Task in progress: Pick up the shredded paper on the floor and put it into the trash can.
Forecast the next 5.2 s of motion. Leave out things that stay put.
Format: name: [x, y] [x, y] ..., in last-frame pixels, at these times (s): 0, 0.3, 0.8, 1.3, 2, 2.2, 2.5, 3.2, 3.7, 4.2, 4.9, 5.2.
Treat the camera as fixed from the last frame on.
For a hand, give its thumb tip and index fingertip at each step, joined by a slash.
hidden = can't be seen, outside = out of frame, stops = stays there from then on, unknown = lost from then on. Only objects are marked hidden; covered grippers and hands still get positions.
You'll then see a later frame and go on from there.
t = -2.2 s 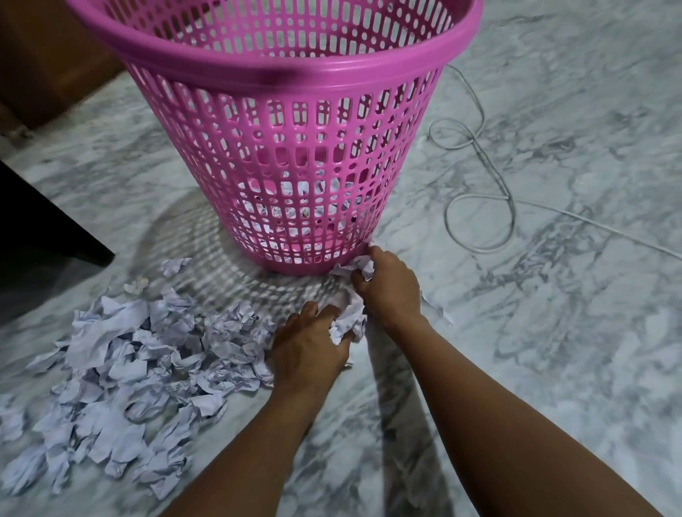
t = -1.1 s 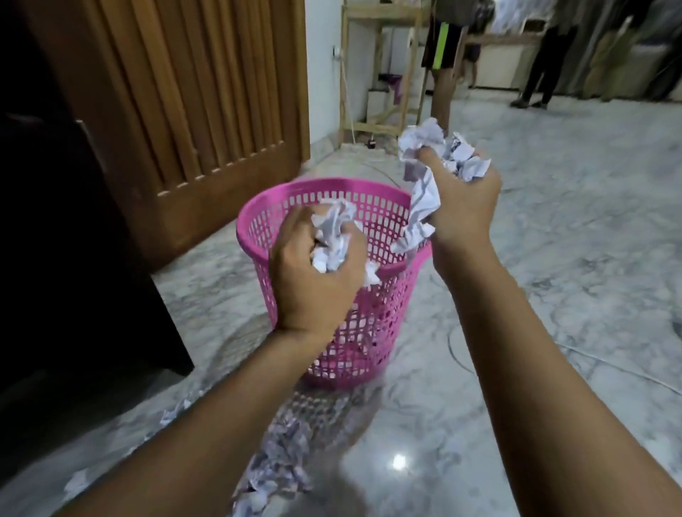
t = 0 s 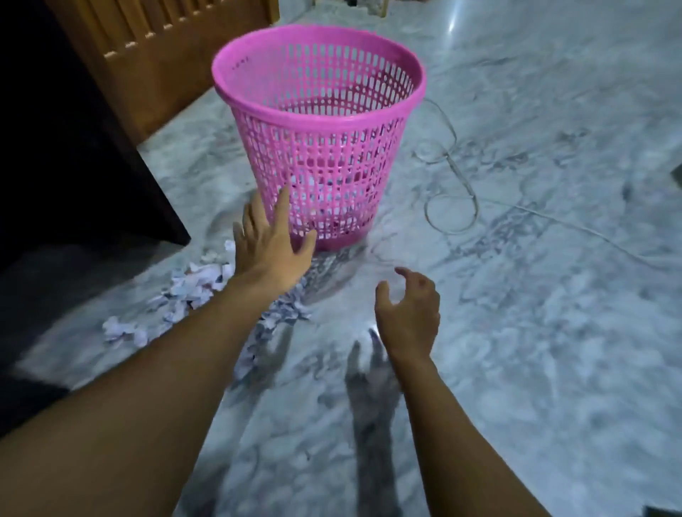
bunch of crumpled paper scraps: [176, 304] [176, 304] [176, 304] [176, 304] [176, 304] [176, 304] [176, 304] [176, 304] [176, 304] [176, 304] [176, 304] [222, 336]
bunch of crumpled paper scraps: [279, 309] [279, 309] [279, 309] [279, 309] [279, 309] [264, 291] [280, 292] [272, 331] [283, 320] [249, 279] [279, 285] [285, 347]
left hand: [313, 230]/[283, 186] [297, 336]/[261, 291] [265, 357]/[251, 312] [241, 348]/[256, 319] [217, 316]/[234, 308] [239, 318]/[235, 324] [273, 356]/[242, 330] [267, 379]/[257, 361] [205, 339]/[197, 321] [260, 329]/[238, 312] [251, 359]/[253, 337] [242, 337]/[251, 334]
right hand: [382, 282]/[397, 268] [392, 360]/[414, 347] [394, 365]/[398, 354] [351, 347]/[353, 337] [292, 266]/[287, 280] [254, 296]/[281, 269] [280, 301]/[283, 289] [255, 338]/[262, 322] [278, 333]/[280, 317] [240, 292]/[235, 274] [274, 294]/[270, 277] [289, 345]/[281, 340]

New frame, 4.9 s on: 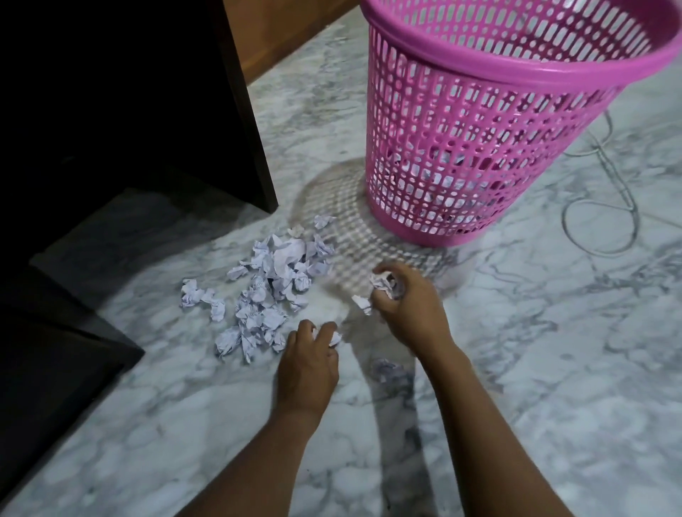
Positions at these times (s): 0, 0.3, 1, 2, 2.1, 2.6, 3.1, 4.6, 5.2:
bunch of crumpled paper scraps: [261, 318] [303, 329] [273, 315] [263, 304] [262, 302] [259, 296] [214, 272] outside hidden
bunch of crumpled paper scraps: [384, 286] [374, 357] [362, 354] [285, 244] [281, 249] [283, 259] [316, 211] outside [509, 77]
left hand: [328, 359]/[334, 335] [324, 333]/[332, 331] [294, 312]/[297, 319] [290, 310]/[262, 305] [286, 312]/[262, 304] [271, 305]/[260, 301] [227, 276]/[214, 265] outside [476, 17]/[464, 10]
right hand: [373, 294]/[371, 272] [379, 357]/[369, 348] [348, 365]/[360, 352] [253, 258]/[280, 244] [255, 270]/[279, 243] [277, 275]/[283, 256] [307, 222]/[321, 186] outside [509, 15]/[533, 8]

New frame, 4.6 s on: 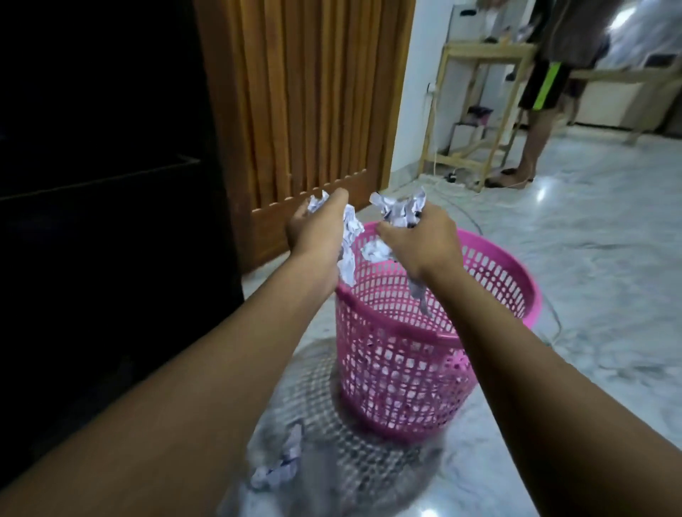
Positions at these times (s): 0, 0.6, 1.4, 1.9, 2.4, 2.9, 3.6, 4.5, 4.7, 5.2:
bunch of crumpled paper scraps: [396, 216] [439, 308] hidden hidden hidden hidden hidden hidden hidden hidden
small bunch of paper scraps: hidden hidden [155, 458] [155, 458] [155, 458] [155, 458] [155, 458] [157, 434] [167, 432] [169, 431]
small bunch of paper scraps: [275, 460] [275, 460] [275, 460] [270, 464] [270, 470] [282, 467] [239, 416] [238, 427] [222, 437] [216, 451]
left hand: [344, 200]/[340, 206] [402, 279]/[398, 270] [226, 463]/[188, 433] [203, 512]/[187, 508] [188, 505]/[187, 501] [252, 510]/[245, 516] [208, 511]/[197, 516] [186, 438]/[186, 432] [194, 436]/[194, 432] [191, 442]/[194, 417]
right hand: [382, 225]/[387, 233] [427, 276]/[449, 266] [261, 455]/[268, 421] [273, 477]/[274, 467] [268, 478]/[265, 450] [278, 473]/[280, 479] [239, 420]/[244, 410] [225, 437]/[235, 427] [211, 445]/[214, 424] [201, 455]/[212, 452]

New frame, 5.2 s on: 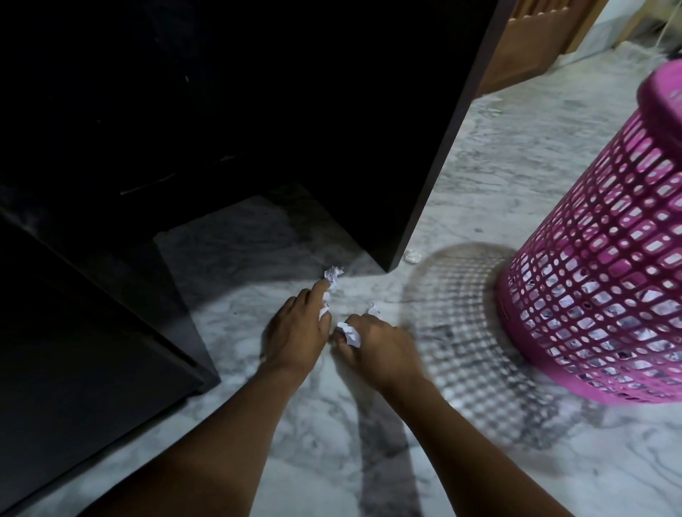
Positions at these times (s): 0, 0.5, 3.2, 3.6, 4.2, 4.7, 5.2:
small bunch of paper scraps: [324, 304] [328, 317] [514, 213] [512, 216] [578, 171] outside outside
small bunch of paper scraps: [352, 333] [376, 323] hidden hidden [600, 250] outside outside
left hand: [323, 314]/[326, 288] [334, 306]/[318, 324] [497, 223]/[480, 222] [488, 222]/[481, 226] [529, 190]/[533, 195] outside outside
right hand: [337, 332]/[346, 331] [370, 322]/[376, 330] unknown

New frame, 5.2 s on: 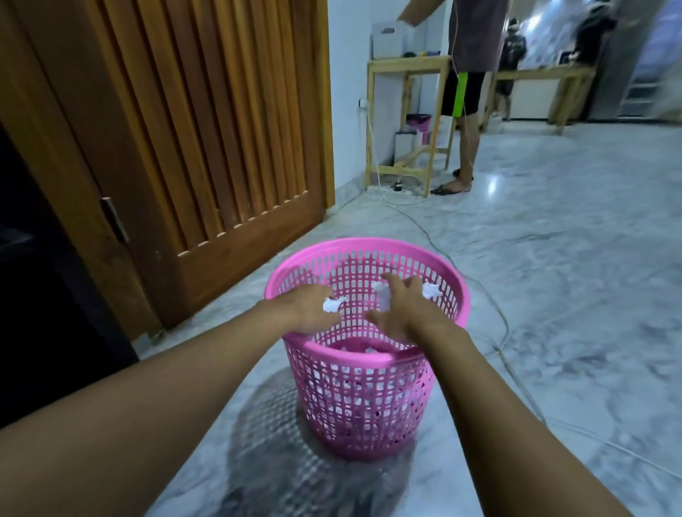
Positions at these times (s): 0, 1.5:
pink plastic waste basket: [365, 343] outside
left hand: [343, 313]/[335, 304] outside
right hand: [364, 309]/[384, 274] [294, 390]/[302, 396]

